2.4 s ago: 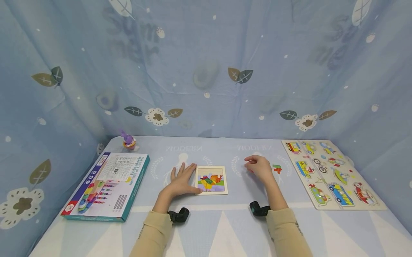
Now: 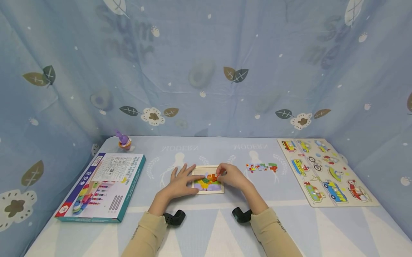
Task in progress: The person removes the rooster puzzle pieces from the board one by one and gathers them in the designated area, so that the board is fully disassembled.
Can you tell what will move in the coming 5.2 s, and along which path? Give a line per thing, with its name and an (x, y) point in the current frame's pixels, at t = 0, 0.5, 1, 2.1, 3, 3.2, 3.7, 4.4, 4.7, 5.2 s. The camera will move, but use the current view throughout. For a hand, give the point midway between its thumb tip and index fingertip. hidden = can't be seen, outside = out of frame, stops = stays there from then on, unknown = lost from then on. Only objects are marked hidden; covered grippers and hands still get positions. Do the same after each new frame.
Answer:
orange jigsaw piece: (213, 178) (213, 177) (214, 176) (220, 168) (239, 169) (245, 170) (255, 169) (269, 170) (273, 171) (275, 175)
right hand: (215, 178) (215, 177) (216, 176) (221, 168) (241, 167) (247, 167) (258, 167) (273, 168) (276, 172) (279, 175)

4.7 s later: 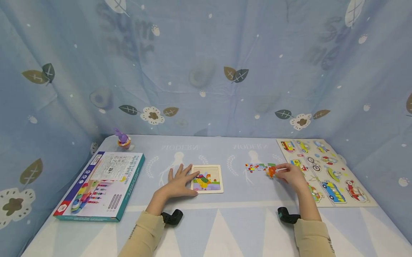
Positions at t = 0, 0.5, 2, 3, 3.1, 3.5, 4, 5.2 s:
right hand: (275, 172) (278, 175) (254, 165) (224, 166) (222, 167) (212, 170) (203, 178) (211, 170)

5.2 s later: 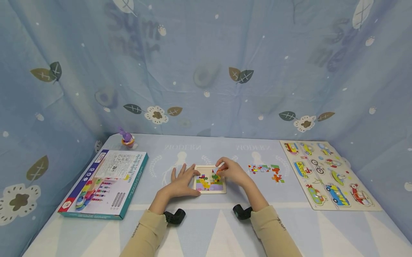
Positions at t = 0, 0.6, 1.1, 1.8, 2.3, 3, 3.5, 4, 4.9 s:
green and yellow jigsaw piece: (215, 176) (231, 177) (243, 177) (255, 175) (264, 176) (268, 180) stops
right hand: (214, 170) (231, 170) (243, 170) (255, 169) (264, 171) (267, 174) (264, 167) (260, 167) (253, 164)

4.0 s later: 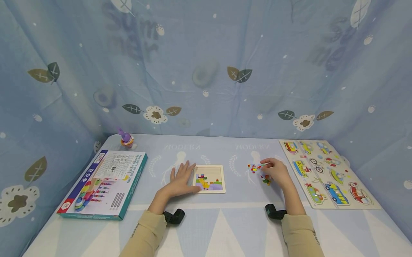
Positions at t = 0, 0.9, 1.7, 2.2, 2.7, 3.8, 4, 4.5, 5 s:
right hand: (260, 166) (252, 164) (232, 164) (218, 167) (209, 170) (200, 178) (200, 177) (200, 176) (203, 174)

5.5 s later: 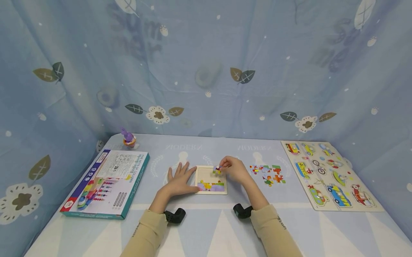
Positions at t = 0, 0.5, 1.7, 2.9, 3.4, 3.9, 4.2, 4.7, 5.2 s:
purple, green and yellow jigsaw piece: (217, 171) (237, 170) (255, 176) (257, 179) stops
right hand: (218, 168) (238, 167) (257, 174) (254, 172) (237, 174) (222, 182) (219, 187) (218, 188) (219, 183)

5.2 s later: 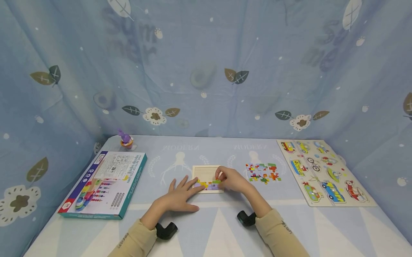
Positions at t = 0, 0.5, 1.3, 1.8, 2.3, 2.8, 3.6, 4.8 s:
lavender and green corner jigsaw piece: (217, 183) (234, 177) (262, 178) (274, 183) (279, 186) (280, 187) hidden (280, 189)
right hand: (216, 182) (233, 176) (260, 176) (274, 181) (280, 185) (282, 186) (270, 178) (225, 177)

